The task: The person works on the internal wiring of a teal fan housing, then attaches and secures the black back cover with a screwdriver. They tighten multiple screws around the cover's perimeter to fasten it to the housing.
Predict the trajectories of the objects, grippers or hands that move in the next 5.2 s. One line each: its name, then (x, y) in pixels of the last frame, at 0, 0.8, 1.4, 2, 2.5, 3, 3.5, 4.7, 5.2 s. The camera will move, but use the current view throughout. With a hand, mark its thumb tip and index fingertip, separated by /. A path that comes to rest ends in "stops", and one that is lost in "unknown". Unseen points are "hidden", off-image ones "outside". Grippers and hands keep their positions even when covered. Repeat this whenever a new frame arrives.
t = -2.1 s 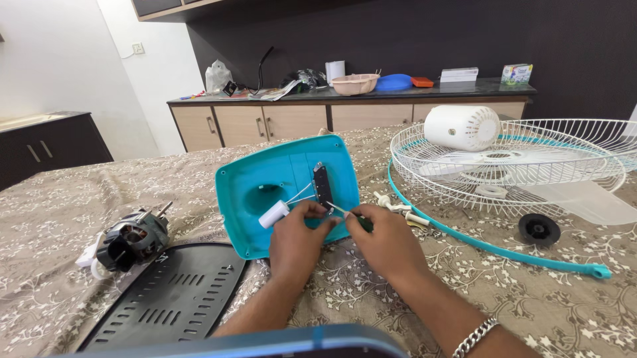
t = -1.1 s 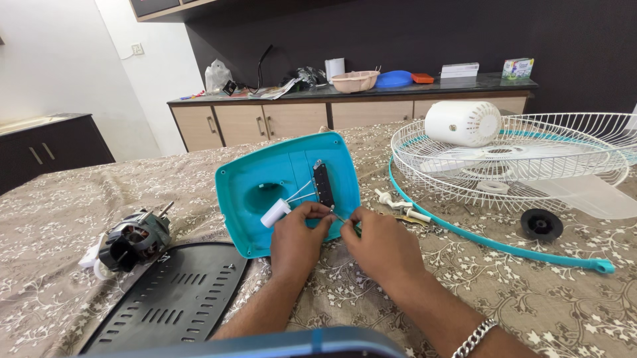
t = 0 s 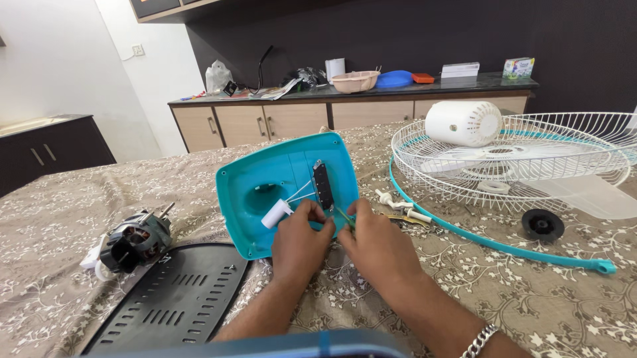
left hand: (332, 222)/(319, 221) (333, 218)/(321, 215) (334, 219)/(315, 209) (332, 225)/(319, 203) (333, 224)/(318, 204) (335, 230)/(326, 229) (337, 230)/(327, 229) (348, 241)/(338, 237) (347, 241)/(338, 237)
right hand: (344, 230)/(357, 214) (346, 223)/(356, 220) (347, 226)/(355, 222) (346, 228)/(359, 225) (345, 224)/(358, 219) (343, 223)/(355, 215) (338, 224)/(356, 213) (341, 217)/(353, 222) (344, 222)/(348, 224)

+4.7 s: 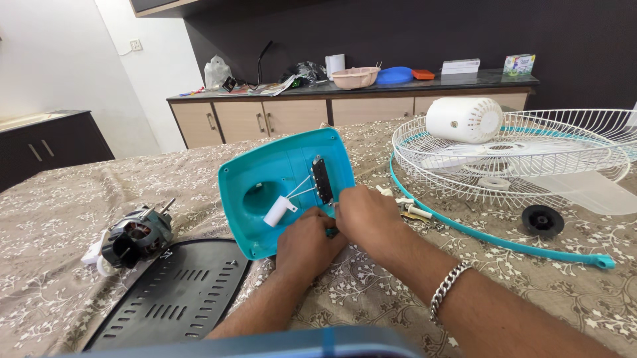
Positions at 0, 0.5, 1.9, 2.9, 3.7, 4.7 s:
left hand: (348, 235)/(338, 231) (347, 235)/(338, 231) (345, 233)/(336, 229) (346, 246)/(343, 236) (240, 247)/(242, 241) (256, 228)/(256, 236)
right hand: (341, 211)/(353, 216) (344, 215)/(348, 218) (342, 210)/(350, 208) (382, 195)/(385, 180) (371, 224)/(366, 211) (364, 192)/(366, 193)

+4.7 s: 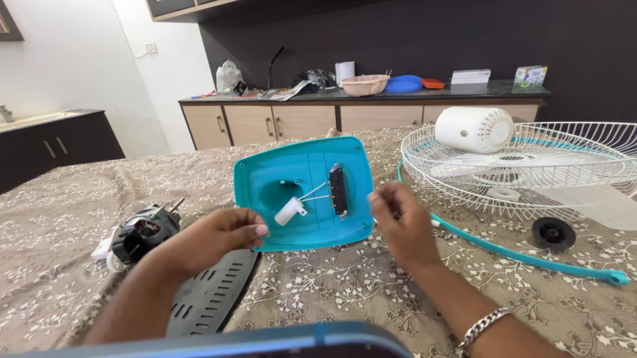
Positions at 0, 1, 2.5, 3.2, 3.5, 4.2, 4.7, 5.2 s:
left hand: (264, 232)/(263, 241) (330, 232)/(312, 212) (328, 234)/(308, 217) (332, 236)/(313, 215) (331, 237)/(313, 216) (298, 229)/(285, 200) (295, 210)/(290, 175) (305, 208)/(291, 201)
right hand: (373, 199)/(374, 200) (341, 234)/(337, 221) (342, 239)/(343, 231) (342, 241)/(345, 233) (341, 243)/(343, 232) (353, 229)/(358, 218) (353, 226)/(359, 219) (349, 226)/(354, 223)

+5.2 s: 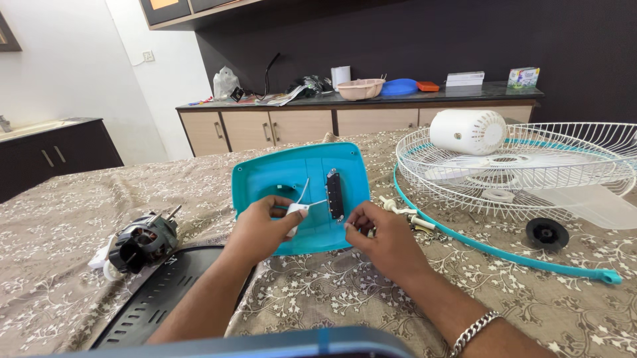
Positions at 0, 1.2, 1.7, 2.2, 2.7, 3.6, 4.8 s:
left hand: (303, 212)/(289, 206) (294, 219)/(295, 202) (302, 217)/(299, 204) (305, 221)/(303, 208) stops
right hand: (346, 230)/(351, 227) (346, 246)/(342, 245) (355, 243)/(351, 243) (351, 238)/(346, 228) (318, 229)/(315, 227) (310, 221)/(312, 221) (306, 222)/(309, 220)

